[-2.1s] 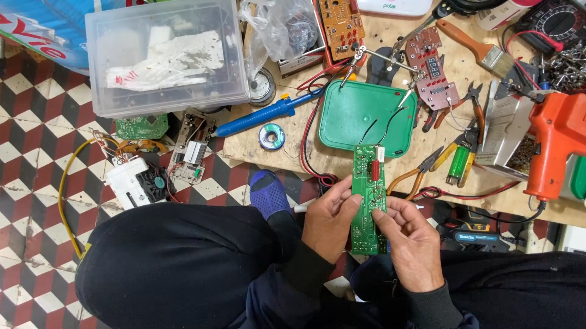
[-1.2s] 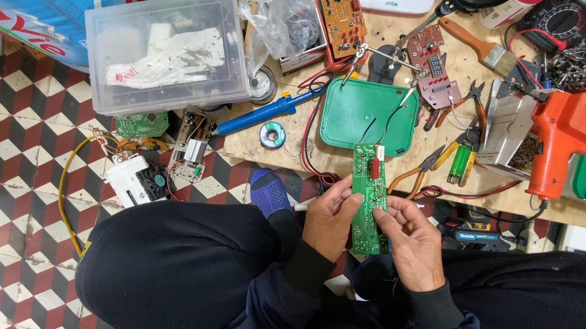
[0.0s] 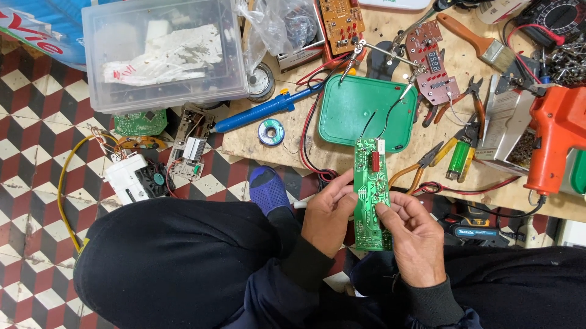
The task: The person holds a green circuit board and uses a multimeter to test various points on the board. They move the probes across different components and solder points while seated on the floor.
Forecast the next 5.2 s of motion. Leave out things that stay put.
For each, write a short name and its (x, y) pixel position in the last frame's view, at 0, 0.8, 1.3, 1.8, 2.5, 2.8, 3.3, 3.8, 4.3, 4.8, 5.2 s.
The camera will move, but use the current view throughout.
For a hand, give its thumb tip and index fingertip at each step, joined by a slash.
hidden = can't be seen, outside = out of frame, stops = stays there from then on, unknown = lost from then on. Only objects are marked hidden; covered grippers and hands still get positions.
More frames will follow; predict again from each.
green circuit board: (371, 195) (374, 192) (374, 192) (378, 187) (385, 182) (387, 181) (379, 174) (370, 169) (369, 169) (372, 171) (375, 174)
left hand: (354, 193)/(358, 169) (362, 198)/(360, 168) (363, 200)/(362, 169) (364, 199)/(367, 176) (372, 205)/(369, 177) (378, 210)/(373, 181) (377, 210)/(372, 183) (370, 204)/(365, 182) (371, 205)/(364, 183) (375, 209)/(368, 186) (378, 212)/(371, 187)
right hand: (380, 208)/(382, 197) (382, 206)/(382, 195) (382, 206)/(382, 196) (385, 203)/(387, 192) (385, 194)/(392, 185) (388, 193)/(395, 183) (390, 193)/(392, 176) (379, 215)/(387, 175) (379, 212)/(389, 176) (382, 206)/(387, 178) (385, 203)/(391, 182)

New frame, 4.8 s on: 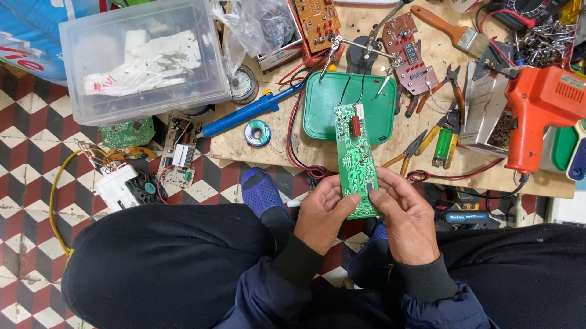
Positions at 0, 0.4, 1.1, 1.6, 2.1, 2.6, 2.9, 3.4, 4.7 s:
green circuit board: (356, 161) (360, 163) (363, 163) (363, 162) (362, 160) (362, 160) (362, 160) (357, 158) (347, 149)
left hand: (362, 197)/(354, 176) (365, 199)/(357, 177) (350, 188)/(356, 176) (345, 186)/(352, 174) (345, 185)/(352, 171) (345, 184)/(353, 171) (346, 185)/(353, 172) (343, 183)/(348, 170) (332, 178)/(335, 165)
right hand: (368, 194)/(372, 167) (371, 191)/(376, 170) (376, 187)/(380, 172) (384, 184)/(380, 171) (382, 182)/(380, 169) (382, 184)/(380, 169) (382, 183)/(380, 170) (381, 184)/(377, 170) (374, 199)/(373, 193)

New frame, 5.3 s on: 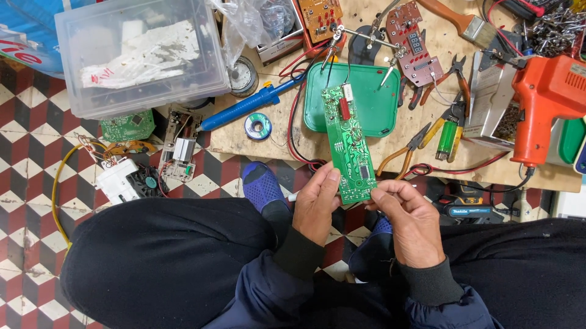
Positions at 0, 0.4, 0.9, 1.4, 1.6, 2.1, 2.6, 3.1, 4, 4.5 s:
green circuit board: (350, 144) (349, 144) (350, 144) (350, 144) (349, 144) (350, 145) (349, 144) (350, 143) (328, 151) (324, 158)
right hand: (377, 193)/(374, 190) (379, 192)/(376, 190) (379, 191)/(375, 190) (379, 191)/(376, 190) (379, 191)/(376, 189) (380, 191)/(377, 190) (379, 191)/(375, 190) (379, 191)/(376, 189) (367, 201)/(374, 182) (362, 203)/(371, 181)

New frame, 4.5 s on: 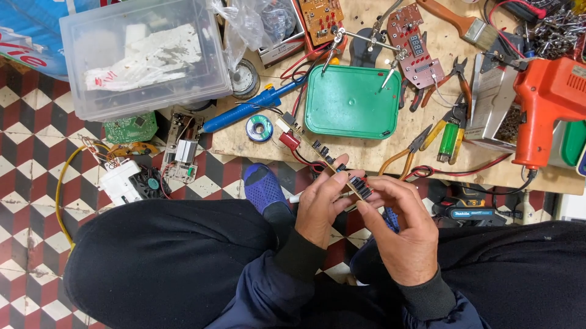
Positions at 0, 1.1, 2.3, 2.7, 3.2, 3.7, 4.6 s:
green circuit board: (325, 161) (390, 187) hidden (317, 65) (294, 53) (298, 64) (298, 72)
left hand: (340, 175)/(348, 155) (350, 196)/(374, 197) unknown
right hand: (363, 206)/(372, 184) (442, 176)/(442, 142) outside (428, 216)/(420, 201) (386, 204)/(387, 199) (393, 185)/(396, 188) (460, 190)/(443, 195)

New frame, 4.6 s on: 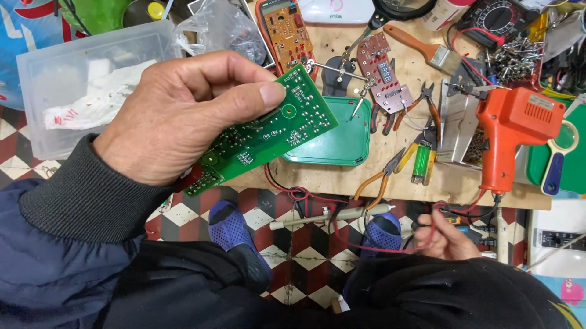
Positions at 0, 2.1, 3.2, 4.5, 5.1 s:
green circuit board: (256, 135) (196, 320) (297, 244) (325, 295) (319, 260)
red multimeter probe: hidden (462, 251) (449, 265) (452, 262) (450, 293)
black multimeter probe: hidden (442, 257) (440, 241) (443, 240) (429, 275)
left hand: (275, 92)/(280, 100) outside (350, 265)/(354, 261) (378, 293)/(378, 274) (356, 229)/(364, 223)
right hand: (436, 213)/(421, 218) (450, 264)/(447, 248) (427, 268)/(413, 244) (430, 263)/(418, 242) (431, 298)/(410, 271)

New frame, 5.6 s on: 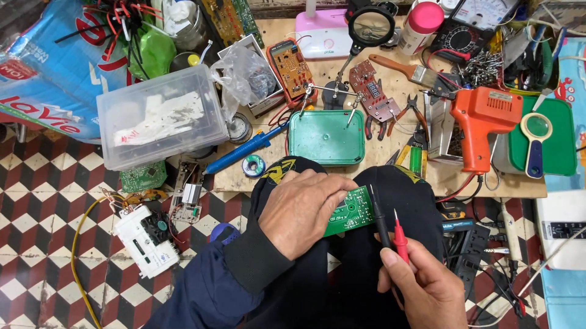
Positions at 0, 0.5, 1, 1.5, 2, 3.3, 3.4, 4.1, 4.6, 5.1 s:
green circuit board: (319, 218) (309, 219) (308, 225) (309, 219) (312, 222) (309, 221) (308, 222) (308, 222) (315, 222) (317, 219)
red multimeter probe: (401, 245) (386, 252) (378, 254) (398, 251) (384, 256) hidden hidden (468, 241) (557, 299) (423, 223)
black multimeter probe: (383, 230) (367, 237) (361, 236) (378, 236) (365, 242) (372, 274) (368, 275) (359, 277) (371, 269) (368, 266)
left hand: (343, 195)/(352, 186) (343, 190)/(344, 184) (341, 240)/(326, 196) (332, 236)/(326, 194) (341, 242)/(352, 207) (359, 240)/(360, 224) (358, 239)/(360, 226) (360, 239)/(357, 230) (362, 236)/(365, 221) (368, 241)/(363, 224)
right hand: (388, 252)/(377, 243) (372, 261)/(372, 231) (367, 260)/(368, 228) (386, 258)/(380, 236) (372, 265)/(367, 238) (582, 242)/(578, 251) (572, 241)/(573, 253) (480, 223)/(473, 193) (550, 299)/(536, 315) (406, 210)/(401, 202)

